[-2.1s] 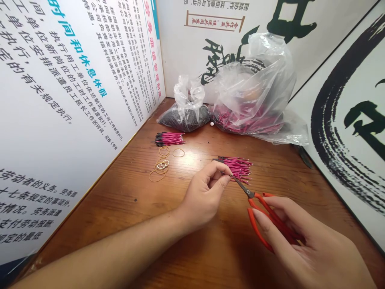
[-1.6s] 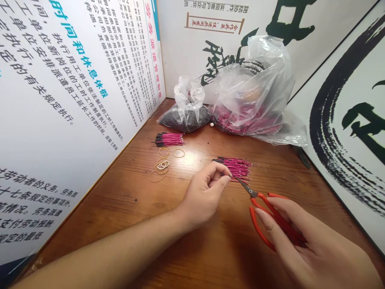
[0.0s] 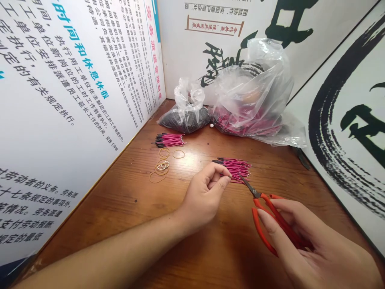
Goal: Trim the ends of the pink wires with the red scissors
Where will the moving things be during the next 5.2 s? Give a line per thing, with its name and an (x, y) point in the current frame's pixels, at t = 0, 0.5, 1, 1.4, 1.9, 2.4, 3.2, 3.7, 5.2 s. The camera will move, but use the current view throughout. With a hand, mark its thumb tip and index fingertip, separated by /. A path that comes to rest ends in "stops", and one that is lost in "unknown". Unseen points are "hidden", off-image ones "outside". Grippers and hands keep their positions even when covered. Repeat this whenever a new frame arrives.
red-handled scissors: (268, 210) (261, 211) (261, 211) (263, 211) (257, 204) (234, 205) (239, 201) (238, 199) (246, 190)
pink wire with black end: (228, 178) (227, 178) (228, 178) (229, 179) (222, 174) (219, 191) (164, 138) (168, 143) hidden
left hand: (229, 176)/(229, 180) (232, 177)/(229, 180) (231, 178)/(230, 181) (231, 179)/(230, 181) (226, 173)/(222, 177) (227, 174)/(216, 175) (158, 136)/(156, 135) (156, 142)/(159, 139) (212, 186)/(217, 188)
right hand: (263, 213)/(260, 210) (255, 214)/(256, 212) (257, 213)/(255, 213) (261, 217)/(260, 211) (253, 208)/(253, 210) (230, 207)/(230, 210) (234, 199)/(235, 201) (234, 200)/(235, 203) (243, 187)/(239, 182)

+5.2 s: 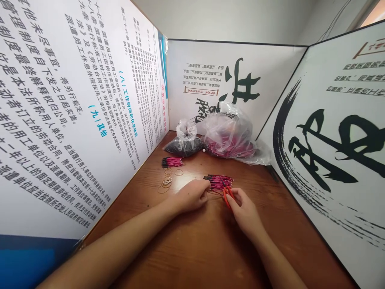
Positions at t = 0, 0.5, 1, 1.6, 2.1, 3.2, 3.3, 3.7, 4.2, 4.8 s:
red-handled scissors: (227, 196) (220, 202) (220, 202) (227, 200) (229, 202) (227, 205) stops
pink wire with black end: (214, 192) (213, 198) (212, 189) (209, 194) (204, 187) stops
left hand: (203, 194)/(207, 195) (208, 193)/(211, 194) (217, 192)/(216, 193) (209, 189)/(209, 189) stops
right hand: (224, 193)/(223, 192) (216, 201)/(216, 200) (215, 201)/(215, 201) (223, 201)/(222, 197) (228, 206)/(227, 200) (224, 208)/(225, 202) (224, 208)/(225, 202) (226, 210)/(227, 203) stops

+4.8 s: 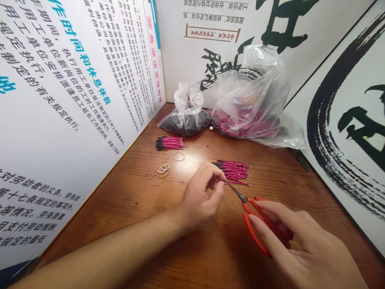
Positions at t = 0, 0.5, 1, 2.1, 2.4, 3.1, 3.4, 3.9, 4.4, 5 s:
right hand: (252, 222)/(252, 211) (254, 222)/(251, 211) (252, 220)/(252, 213) (259, 219)/(260, 214) (253, 220)/(256, 214) (253, 221)/(256, 215) (252, 223)/(256, 214) (256, 224)/(256, 215) (259, 221)/(260, 215) (251, 219)/(254, 217)

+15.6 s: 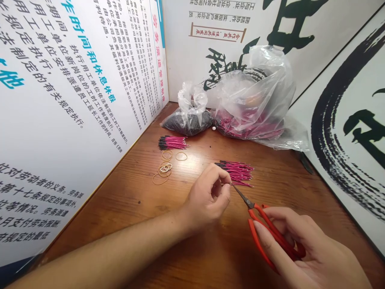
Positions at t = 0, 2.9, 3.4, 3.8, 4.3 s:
red-handled scissors: hidden (261, 221) (254, 218) (248, 215) (242, 213)
pink wire with black end: (226, 184) (226, 184) (226, 184) (227, 184) (224, 176)
left hand: (228, 187)/(230, 188) (230, 187)/(230, 188) (229, 186)/(230, 188) (231, 187)/(230, 189) (234, 180)/(226, 174)

